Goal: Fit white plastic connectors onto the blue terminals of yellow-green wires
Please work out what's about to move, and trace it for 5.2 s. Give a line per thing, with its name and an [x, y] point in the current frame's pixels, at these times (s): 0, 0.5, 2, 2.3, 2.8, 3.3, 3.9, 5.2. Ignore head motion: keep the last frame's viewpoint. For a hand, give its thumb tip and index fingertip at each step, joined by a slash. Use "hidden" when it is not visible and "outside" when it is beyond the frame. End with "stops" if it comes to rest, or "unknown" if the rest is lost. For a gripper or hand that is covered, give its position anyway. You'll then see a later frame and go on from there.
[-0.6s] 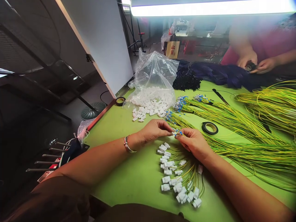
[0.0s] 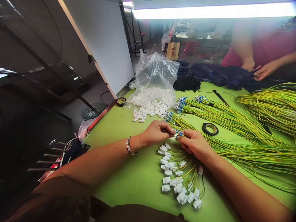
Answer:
small bunch of blue-tipped yellow-green wires: [180, 134] [181, 131] [181, 131] [181, 131] [181, 131] [179, 133] [183, 128] [183, 132]
white plastic connector: [175, 134] [176, 133] [175, 132] [174, 133] [174, 133] [176, 136] [166, 146] hidden
left hand: [174, 136]/[174, 136] [174, 134]/[173, 134] [173, 133]/[172, 133] [174, 135]/[171, 132] [175, 134]/[172, 132] [174, 136]/[174, 134] [164, 139]/[169, 140] [171, 129]/[171, 127]
right hand: [177, 139]/[183, 143] [178, 136]/[182, 141] [178, 136]/[180, 139] [178, 135]/[181, 139] [177, 136]/[180, 141] [177, 138]/[180, 143] [179, 130]/[180, 130] [178, 133]/[182, 140]

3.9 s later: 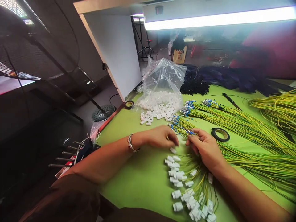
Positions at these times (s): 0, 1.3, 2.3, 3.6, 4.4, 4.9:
small bunch of blue-tipped yellow-green wires: [191, 133] [191, 136] [188, 137] [192, 134] [191, 136] [186, 140]
white plastic connector: hidden [179, 134] [182, 138] [174, 146] [174, 146] hidden
left hand: [170, 143]/[176, 145] [178, 133]/[178, 131] [182, 138]/[179, 136] [169, 121]/[172, 120] [182, 136]/[181, 133] [183, 140]/[181, 138]
right hand: [186, 135]/[187, 134] [185, 137]/[190, 145] [182, 139]/[188, 150] [187, 136]/[188, 137] [185, 138]/[189, 143] [181, 141]/[186, 147]

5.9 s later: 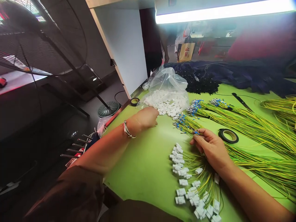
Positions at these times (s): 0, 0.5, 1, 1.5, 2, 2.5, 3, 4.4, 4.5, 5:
small bunch of blue-tipped yellow-green wires: [196, 133] [197, 133] [195, 136] [194, 139] [194, 139] [188, 141] [189, 143] [195, 135] [194, 134] [195, 138]
white plastic connector: hidden [162, 120] [164, 119] [184, 135] [186, 136] [185, 138] [186, 141] [179, 143] [179, 143] hidden
left hand: [154, 122]/[154, 120] [163, 123]/[163, 120] [165, 123]/[167, 122] [189, 132]/[185, 133] [187, 134]/[185, 132] [189, 140]/[185, 136] [189, 142]/[185, 139] [163, 119]/[166, 119] [163, 119]/[167, 119] [184, 131]/[183, 130]
right hand: [192, 135]/[194, 134] [193, 135]/[194, 135] [192, 137]/[193, 141] [192, 141]/[193, 146] [193, 141]/[193, 147] [190, 143]/[190, 148] [188, 145]/[190, 151] [193, 136]/[192, 135] [193, 136]/[193, 136] [193, 138]/[194, 142]

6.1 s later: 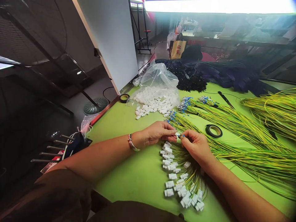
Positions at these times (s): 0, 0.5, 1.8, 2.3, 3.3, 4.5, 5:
bunch of wires with white connectors: [184, 177] [184, 177] [184, 177] [184, 177] [184, 177] [184, 177] [190, 192]
white plastic connector: [178, 134] [177, 135] [168, 142] [168, 142] hidden hidden hidden
white plastic connector: hidden hidden hidden [171, 123] [178, 133] [177, 135] hidden
left hand: [181, 133]/[176, 133] [181, 133]/[176, 133] [143, 114]/[147, 117] [173, 124]/[172, 125] [180, 133]/[176, 131] [180, 137]/[176, 134] [176, 170]/[182, 174]
right hand: [181, 138]/[182, 142] [181, 137]/[181, 140] [181, 134]/[182, 132] [180, 136]/[179, 140] [179, 136]/[184, 145] [178, 136]/[180, 142] [178, 137]/[178, 133]

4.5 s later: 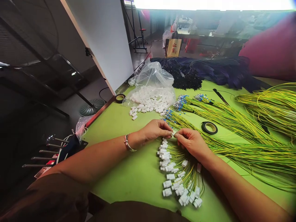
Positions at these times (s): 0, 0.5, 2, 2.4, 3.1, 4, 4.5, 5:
bunch of wires with white connectors: [181, 176] [187, 189] [182, 182] stops
thick bunch of blue-tipped yellow-green wires: hidden [170, 124] [179, 119] [176, 123] [190, 118] [181, 124] stops
left hand: [176, 135]/[172, 133] [173, 168]/[178, 172] [172, 121]/[172, 113] [165, 126]/[166, 128] [167, 129]/[168, 131] [143, 119]/[146, 119] [171, 122]/[168, 124] [172, 124]/[170, 126]
right hand: [175, 135]/[177, 141] [175, 135]/[175, 131] [180, 127]/[180, 130] [175, 132]/[175, 130] [186, 124]/[185, 126] [178, 128]/[183, 134] [178, 130]/[180, 134] [177, 131]/[179, 135]

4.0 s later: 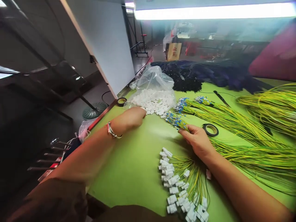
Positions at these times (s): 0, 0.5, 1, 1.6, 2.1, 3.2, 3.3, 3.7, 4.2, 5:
thick bunch of blue-tipped yellow-green wires: [182, 126] [181, 126] [180, 127] [178, 130] [177, 131] [178, 126] [178, 126] [181, 124] [181, 125] [182, 127]
white plastic connector: hidden [167, 128] [168, 130] [169, 131] [167, 132] [167, 144] stops
left hand: [144, 121]/[147, 121] [172, 124]/[169, 126] [173, 126]/[170, 128] [174, 127]/[170, 131] [176, 134]/[173, 135] [145, 114]/[147, 113] [146, 115]/[148, 115] [164, 121]/[165, 121] [171, 128]/[172, 127] [172, 125]/[169, 125]
right hand: [179, 130]/[184, 136] [179, 132]/[181, 136] [178, 133]/[180, 138] [179, 135]/[183, 141] [179, 136]/[180, 141] [178, 132]/[180, 136] [177, 132]/[180, 136] [180, 130]/[183, 135] [179, 131]/[180, 135] [179, 132]/[179, 134]

